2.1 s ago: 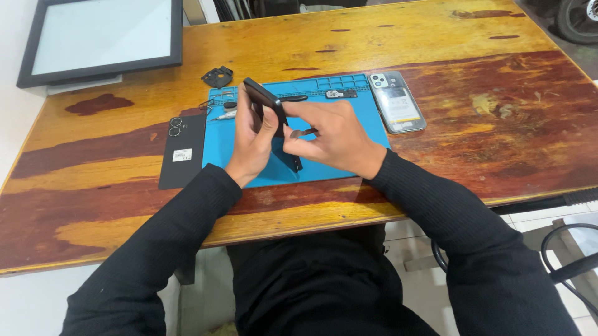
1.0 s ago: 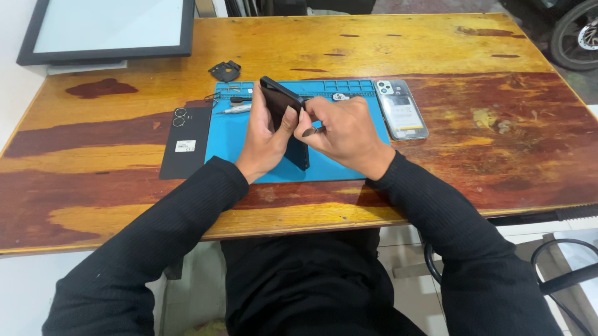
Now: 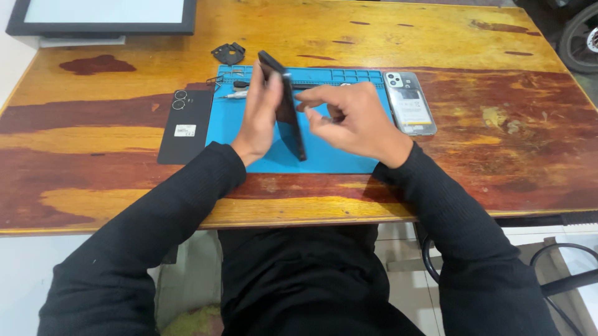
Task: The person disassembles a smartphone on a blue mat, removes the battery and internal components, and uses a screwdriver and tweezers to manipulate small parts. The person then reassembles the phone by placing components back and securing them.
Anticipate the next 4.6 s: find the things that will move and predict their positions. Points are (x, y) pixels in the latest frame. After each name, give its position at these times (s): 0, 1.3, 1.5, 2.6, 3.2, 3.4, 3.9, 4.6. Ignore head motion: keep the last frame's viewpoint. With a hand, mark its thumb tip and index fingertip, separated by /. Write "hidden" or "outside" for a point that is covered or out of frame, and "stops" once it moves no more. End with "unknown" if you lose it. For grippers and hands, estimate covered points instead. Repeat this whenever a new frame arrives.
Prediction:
opened black smartphone: (284, 105) (263, 110) (236, 92) (237, 99) (256, 103) (256, 102) (255, 102) (251, 103)
silver precision screwdriver: (236, 94) (236, 94) (236, 94) (304, 57) (290, 92) (291, 92) (292, 93) (303, 94)
left hand: (275, 80)/(284, 64) (227, 59)/(278, 85) (181, 38)/(243, 66) (190, 38)/(250, 71) (214, 44)/(273, 68) (215, 43)/(273, 68) stops
right hand: (308, 113)/(300, 97) (361, 76)/(360, 71) (343, 86)/(342, 76) (313, 69)/(313, 65) (277, 103)/(278, 89) (278, 103)/(279, 92) (276, 103)/(283, 93) (277, 108)/(292, 86)

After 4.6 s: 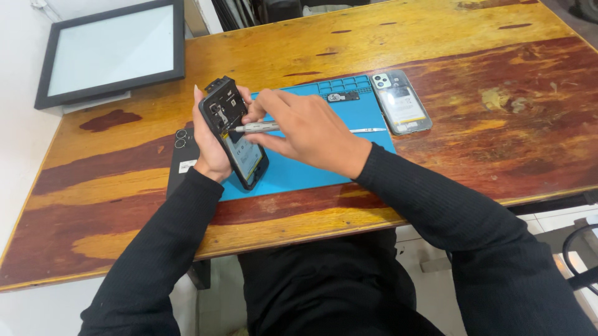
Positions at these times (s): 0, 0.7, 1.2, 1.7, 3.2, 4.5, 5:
opened black smartphone: (234, 135) (235, 134) (239, 135) (238, 136) (233, 131) (215, 135) (223, 135)
black phone midframe: hidden hidden hidden hidden (221, 105) (309, 76) (298, 103)
silver precision screwdriver: (259, 127) (256, 127) (251, 129) (259, 129) (255, 135) (333, 70) (320, 95)
left hand: (193, 89)/(246, 101) (191, 89)/(245, 104) (196, 87)/(251, 107) (193, 88)/(249, 107) (175, 86)/(236, 94) (167, 93)/(235, 90) (178, 87)/(233, 91)
right hand: (248, 140)/(259, 116) (247, 135)/(255, 120) (250, 141)/(256, 120) (257, 146)/(262, 113) (240, 176)/(253, 126) (333, 104)/(340, 58) (327, 125)/(318, 81)

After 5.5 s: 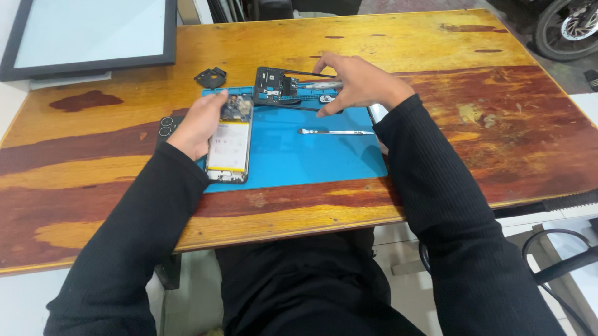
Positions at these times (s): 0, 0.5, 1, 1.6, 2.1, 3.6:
opened black smartphone: (231, 138) (247, 148) (251, 159) stops
black phone midframe: (295, 90) (297, 90) (306, 85) (304, 107) (299, 112) (305, 130)
silver precision screwdriver: (319, 85) (327, 86) (324, 85) (318, 99) (322, 101) (294, 104)
left hand: (224, 92)/(234, 102) (266, 112)/(249, 105) (282, 132)/(252, 114) (279, 120)/(274, 93) (276, 118)/(274, 107) (279, 132)/(278, 125)
right hand: (323, 116)/(320, 71) (324, 107)/(320, 88) (337, 86)/(321, 86) (328, 108)/(321, 108) (329, 120)/(324, 108) (295, 129)/(289, 126)

